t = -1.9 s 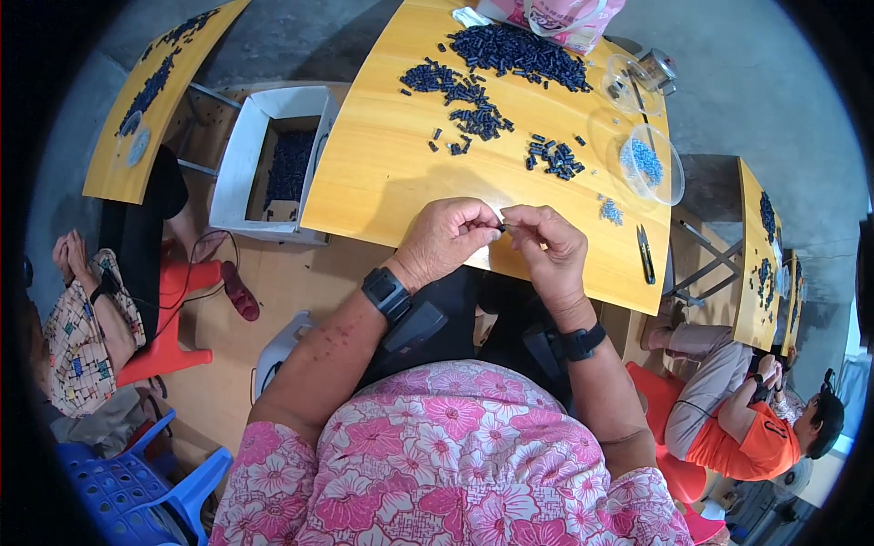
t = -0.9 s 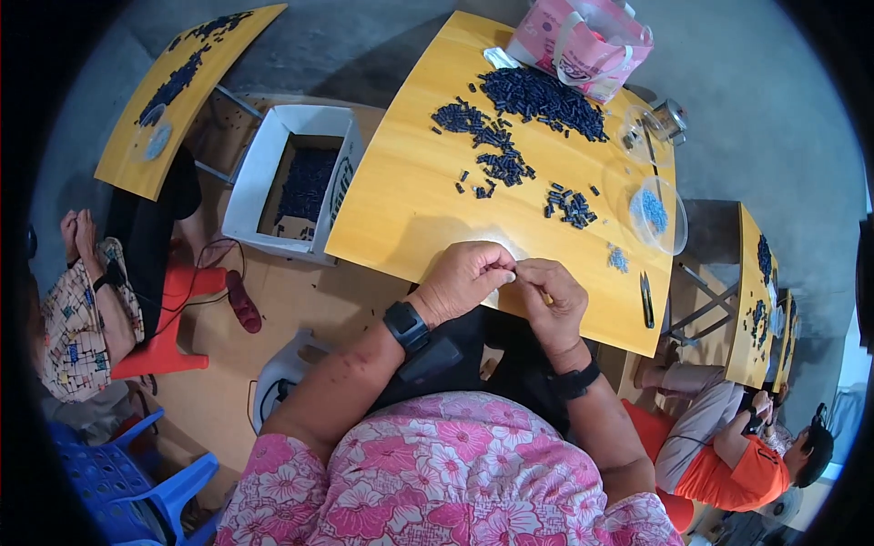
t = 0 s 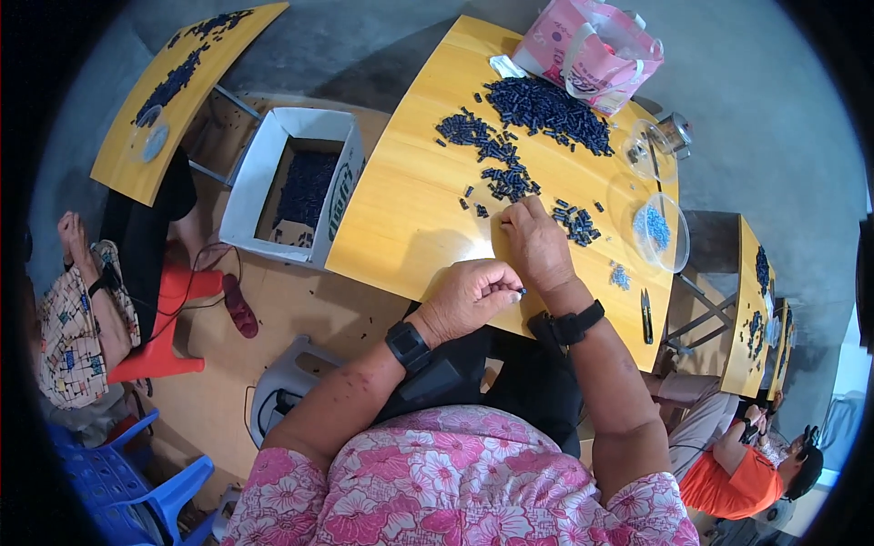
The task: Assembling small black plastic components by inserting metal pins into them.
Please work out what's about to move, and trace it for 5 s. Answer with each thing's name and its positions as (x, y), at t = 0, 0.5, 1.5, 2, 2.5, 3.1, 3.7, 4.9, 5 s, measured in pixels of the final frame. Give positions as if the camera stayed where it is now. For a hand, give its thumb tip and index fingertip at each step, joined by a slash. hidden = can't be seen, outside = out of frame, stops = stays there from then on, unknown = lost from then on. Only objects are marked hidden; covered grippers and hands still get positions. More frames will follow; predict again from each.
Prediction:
right hand: (505, 226)/(505, 222) (543, 270)/(538, 263) (535, 275)/(524, 272) (532, 274)/(523, 272) (531, 276)/(523, 270) (528, 278)/(524, 275) (528, 284)/(523, 274) (544, 280)/(540, 270) (544, 272)/(539, 260)

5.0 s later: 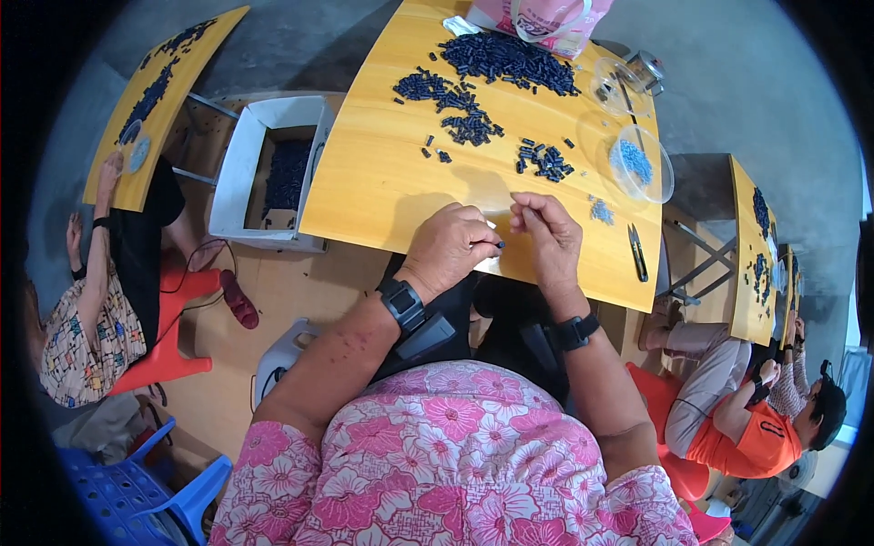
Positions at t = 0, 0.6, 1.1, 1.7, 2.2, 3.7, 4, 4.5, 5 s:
small black plastic component: (500, 244) hidden hidden hidden hidden (532, 297) (579, 295) hidden hidden
left hand: (491, 251)/(490, 245) (490, 244)/(486, 232) (486, 254)/(482, 237) (482, 262)/(485, 236) (488, 255)/(486, 237) (526, 305)/(521, 311) (530, 296)/(532, 290) (498, 280)/(506, 273) (479, 236)/(483, 234)
right hand: (519, 214)/(512, 202) (452, 205)/(449, 178) (439, 225)/(440, 193) (435, 228)/(439, 199) (439, 219)/(441, 201) (532, 315)/(538, 294) (577, 311)/(585, 287) (624, 344)/(630, 330) (559, 233)/(559, 228)

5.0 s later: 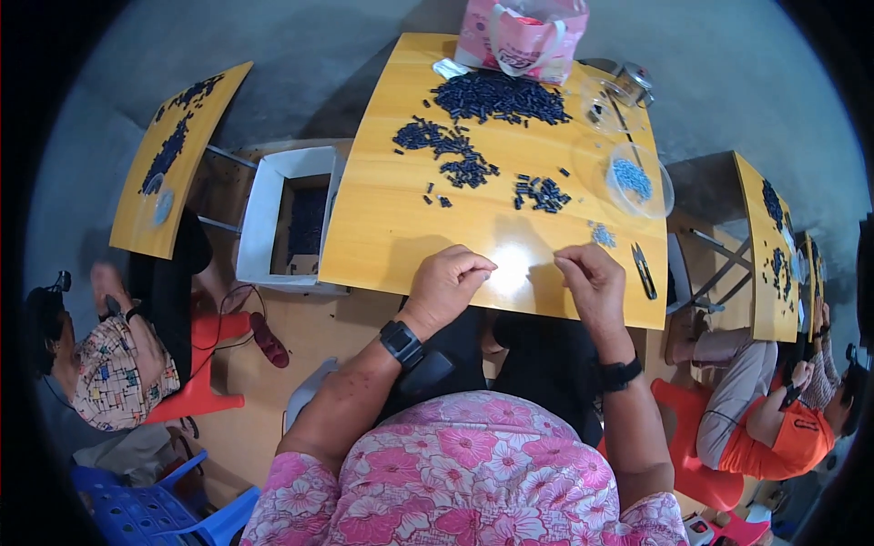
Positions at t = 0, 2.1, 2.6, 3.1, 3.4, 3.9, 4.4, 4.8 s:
right hand: (562, 262)/(561, 257) (501, 268)/(504, 261) (497, 268)/(497, 264) (505, 271)/(499, 266) (536, 231)/(542, 225) (548, 195)/(548, 194) (546, 192)/(547, 193) (546, 199)/(546, 193)

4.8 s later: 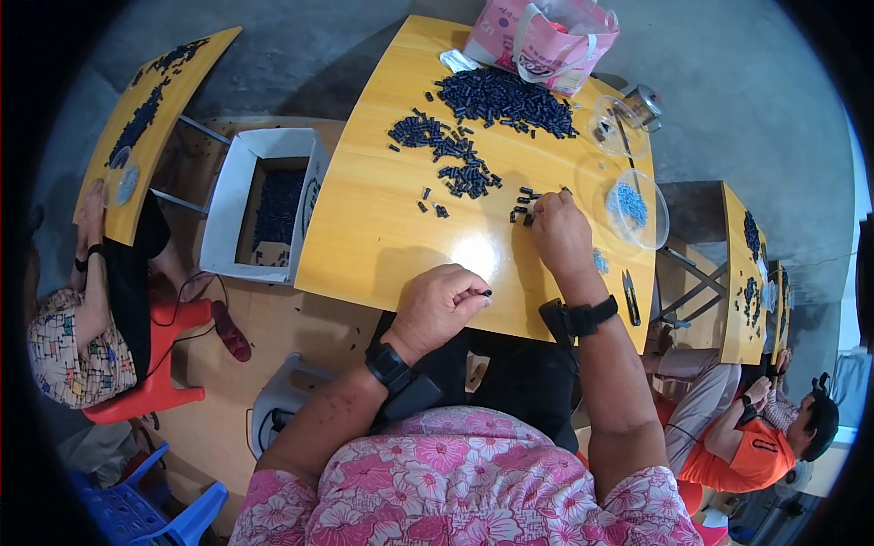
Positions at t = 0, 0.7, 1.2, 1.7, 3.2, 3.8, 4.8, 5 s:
small black plastic component: (486, 292) (484, 280) (485, 282) (484, 281) (465, 261) (469, 264) (484, 283) (484, 283)
left hand: (485, 300)/(478, 292) (479, 289)/(476, 282) (478, 290)/(476, 281) (478, 289)/(476, 280) (465, 270)/(461, 264) (467, 272)/(465, 266) (479, 292)/(470, 285) (478, 293)/(471, 286)
right hand: (540, 214)/(541, 208) (494, 280)/(491, 279) (493, 282)/(491, 273) (494, 285)/(491, 275) (478, 285)/(478, 283) (484, 291)/(480, 283) (495, 284)/(495, 273) (495, 286)/(496, 274)

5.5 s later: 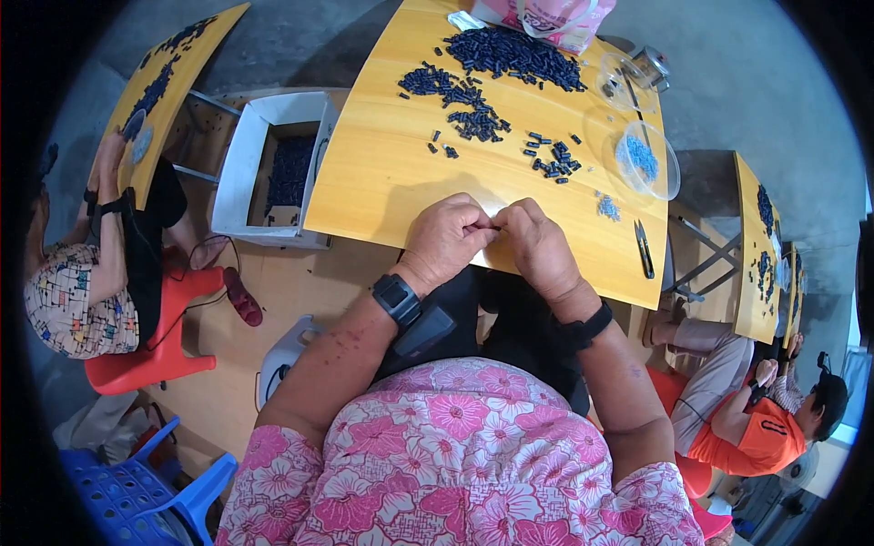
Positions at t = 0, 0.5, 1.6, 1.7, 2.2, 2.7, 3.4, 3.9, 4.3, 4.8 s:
small black plastic component: hidden hidden (498, 142) (498, 142) (497, 146) (506, 184) (508, 203) (512, 192) stops
right hand: (505, 231)/(503, 221) (505, 231)/(501, 222) (521, 156)/(515, 147) (512, 150)/(508, 142) (501, 151)/(499, 148) (513, 191)/(506, 174) (509, 209)/(507, 199) (514, 228)/(510, 221) (520, 226)/(520, 224) (521, 223)/(516, 213)

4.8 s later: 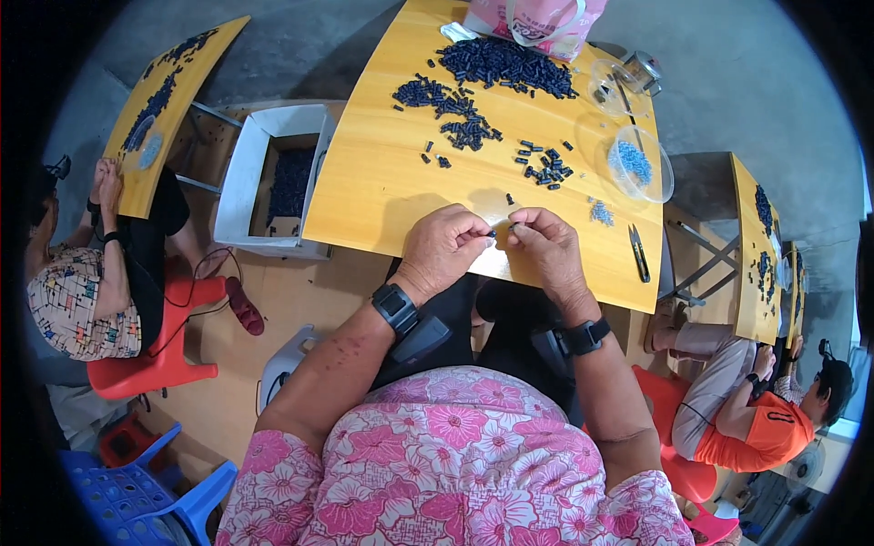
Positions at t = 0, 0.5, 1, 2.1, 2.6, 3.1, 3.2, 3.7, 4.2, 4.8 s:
right hand: (514, 230)/(510, 220) (505, 233)/(499, 223) (505, 233)/(499, 223) (506, 232)/(501, 222) (506, 232)/(499, 226) (505, 238)/(495, 230) (504, 238)/(497, 225) (507, 238)/(498, 230) (502, 243)/(498, 232) (500, 249)/(500, 245)

